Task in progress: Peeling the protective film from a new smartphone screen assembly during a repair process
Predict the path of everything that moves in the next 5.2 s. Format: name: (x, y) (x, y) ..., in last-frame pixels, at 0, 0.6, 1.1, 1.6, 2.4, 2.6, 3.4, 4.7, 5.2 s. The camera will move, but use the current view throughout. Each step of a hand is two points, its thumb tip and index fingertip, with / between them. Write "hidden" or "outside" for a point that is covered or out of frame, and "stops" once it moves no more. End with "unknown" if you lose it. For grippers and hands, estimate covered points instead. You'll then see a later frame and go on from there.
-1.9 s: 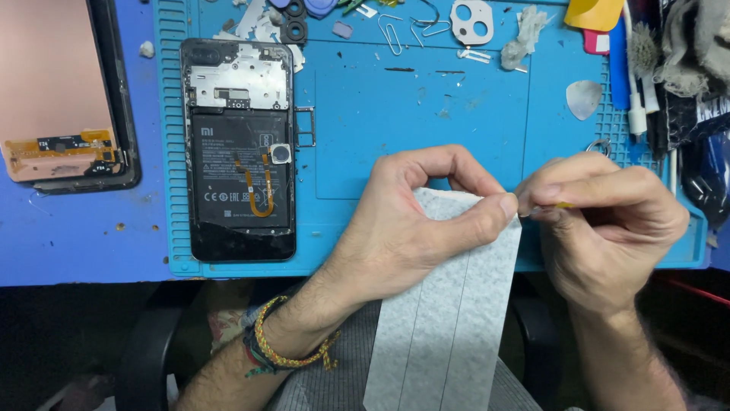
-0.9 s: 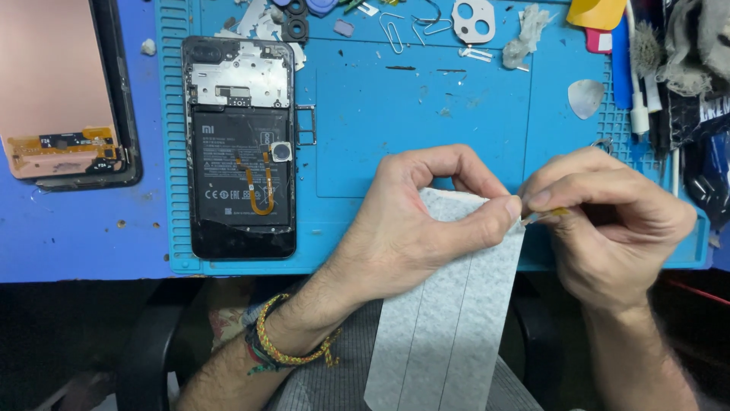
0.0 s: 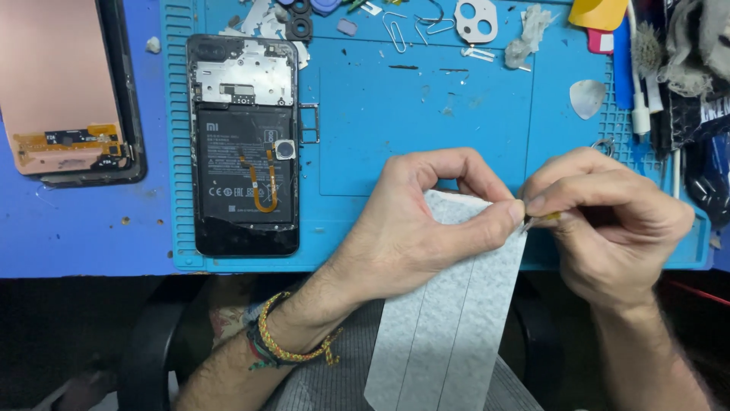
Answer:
phone panel covered in mottled white film: (446, 303) (443, 303) (441, 302) (441, 304) (446, 301) (445, 302) (441, 304) (443, 301) (477, 259)
small blade with yellow tape: (544, 219) (544, 222) (542, 222) (563, 214) (553, 225) (554, 227) (541, 219) (635, 187) (541, 255)
left hand: (521, 207)/(504, 215) (516, 206)/(501, 210) (518, 206)/(503, 213) (517, 210)/(504, 215) (521, 213)/(506, 220) (523, 214)/(505, 221) (517, 214)/(500, 219) (515, 207)/(500, 213) (527, 148)/(474, 68)
right hand: (538, 189)/(539, 207) (536, 202)/(541, 209) (534, 203)/(542, 209) (555, 211)/(555, 206) (543, 214)/(548, 212) (542, 215)/(547, 215) (530, 213)/(536, 215) (613, 199)/(619, 188) (524, 264)/(531, 257)

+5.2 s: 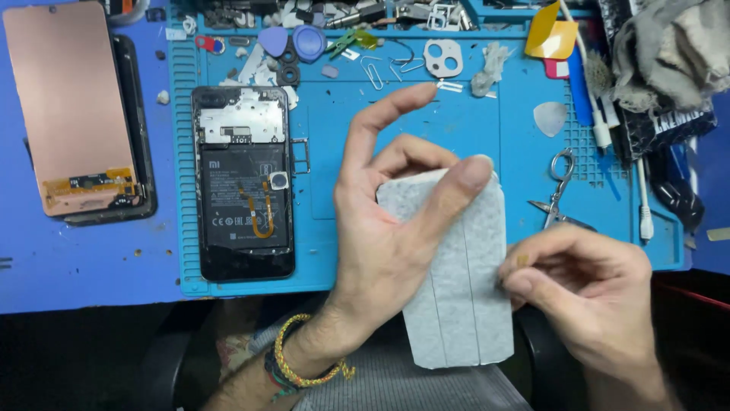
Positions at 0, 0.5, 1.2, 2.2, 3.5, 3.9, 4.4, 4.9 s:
phone panel covered in mottled white film: (449, 267) (463, 265) (456, 269) (459, 268) (463, 272) (462, 271) (466, 269) (466, 267)
small blade with yellow tape: (521, 263) (590, 205) (566, 188) (571, 195) (582, 200) (570, 208) (584, 204) (579, 207)
left hand: (479, 168)/(435, 102) (485, 201)/(480, 184) (476, 197)/(482, 187) (481, 199)/(487, 186) (492, 209)/(498, 194) stops
right hand: (507, 272)/(513, 266) (566, 209)/(569, 213) (559, 178)/(565, 181) (569, 186)/(574, 184) (576, 198)/(575, 190) (562, 194)/(567, 196) (578, 200)/(577, 195) (571, 199)/(574, 196)

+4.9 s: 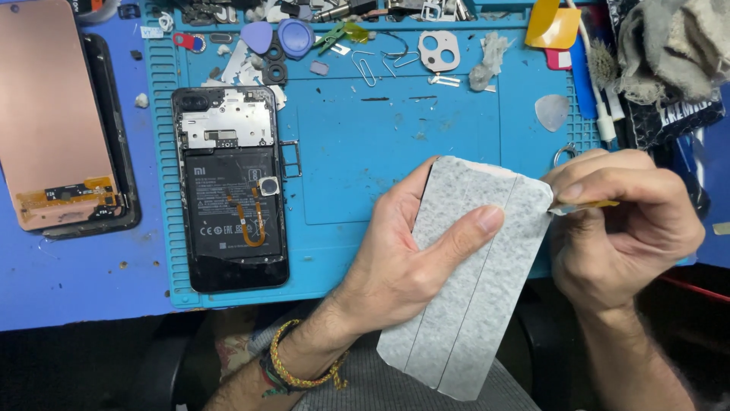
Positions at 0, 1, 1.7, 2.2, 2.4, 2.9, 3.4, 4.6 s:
small blade with yellow tape: (583, 207) (576, 215) (578, 214) (595, 206) (583, 207) (570, 209) (583, 208) (570, 221)
right hand: (574, 199)/(578, 194) (569, 200)/(570, 202) (569, 204)/(573, 202) (586, 200)/(589, 198) (575, 208)/(576, 199) (554, 218)/(557, 210) (576, 208)/(575, 200) (564, 213)/(566, 212)

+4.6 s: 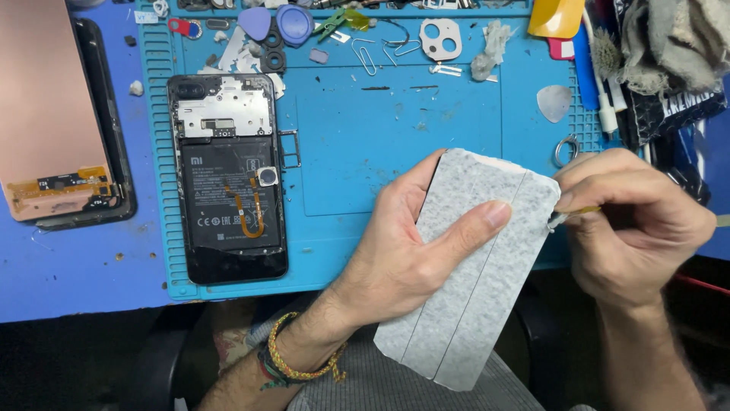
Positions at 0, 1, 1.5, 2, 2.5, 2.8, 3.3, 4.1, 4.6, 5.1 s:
small blade with yellow tape: (573, 213) (556, 221) (563, 229) (562, 229) (575, 231) (550, 245) (581, 236) (549, 240) (558, 242) (557, 247)
left hand: (505, 207)/(500, 195) (495, 195)/(495, 179) (495, 194)/(492, 184) (493, 191)/(487, 184) (485, 187)/(483, 180) (491, 191)/(489, 180) (491, 189)/(481, 196) (491, 189)/(488, 172) (494, 189)/(489, 182) (489, 186)/(487, 177)
right hand: (567, 205)/(569, 204) (550, 201)/(552, 215) (555, 210)/(556, 214) (563, 214)/(558, 214) (566, 228)/(561, 226) (545, 224)/(546, 226) (574, 230)/(568, 224) (546, 222)/(552, 226) (553, 237)/(551, 232) (546, 241)/(544, 242)

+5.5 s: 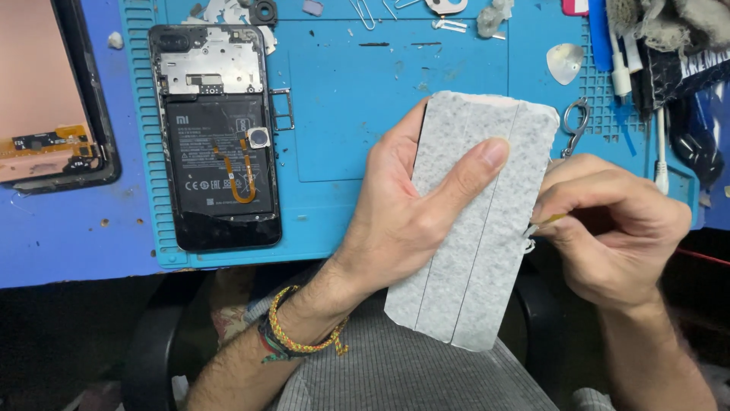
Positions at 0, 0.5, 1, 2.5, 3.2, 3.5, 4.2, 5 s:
small blade with yellow tape: (545, 223) (563, 206) (547, 221) (561, 221) (547, 251) (558, 233) (558, 229) (549, 227)
left hand: (499, 148)/(495, 143) (497, 145)/(495, 139) (498, 149)/(491, 141) (496, 146)/(497, 134) (489, 139)/(491, 128) (493, 141)/(489, 138) stops
right hand: (544, 217)/(541, 212) (550, 212)/(548, 211) (544, 220)/(538, 214) (556, 205)/(555, 206) (542, 217)/(545, 222) (547, 210)/(555, 213) (542, 203)/(553, 213) (533, 207)/(542, 219)

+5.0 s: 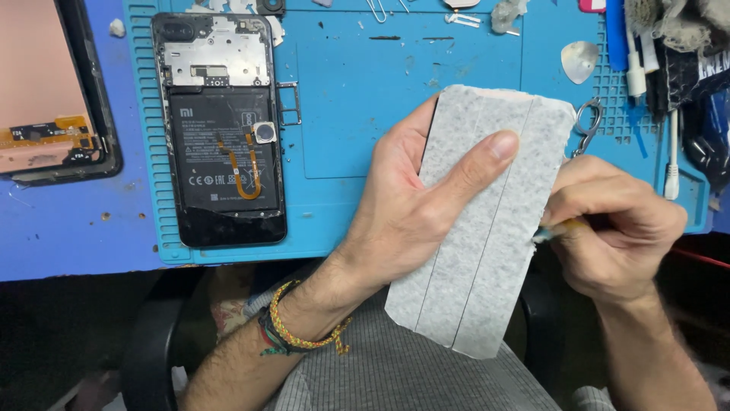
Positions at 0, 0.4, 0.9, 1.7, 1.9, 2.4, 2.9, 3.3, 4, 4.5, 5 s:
small blade with yellow tape: (559, 229) (564, 222) (564, 229) (569, 230) (567, 230) (572, 227) (571, 227) (570, 229) (597, 212) (559, 240) (564, 233)
right hand: (543, 208)/(552, 221) (561, 217)/(555, 211) (558, 217)/(553, 216) (556, 222)/(557, 216) (556, 218)/(557, 217) (548, 210)/(562, 213) (560, 218)/(563, 215) (554, 204)/(561, 214) (591, 210)/(588, 203) (557, 200)/(557, 222) (561, 209)/(564, 215)

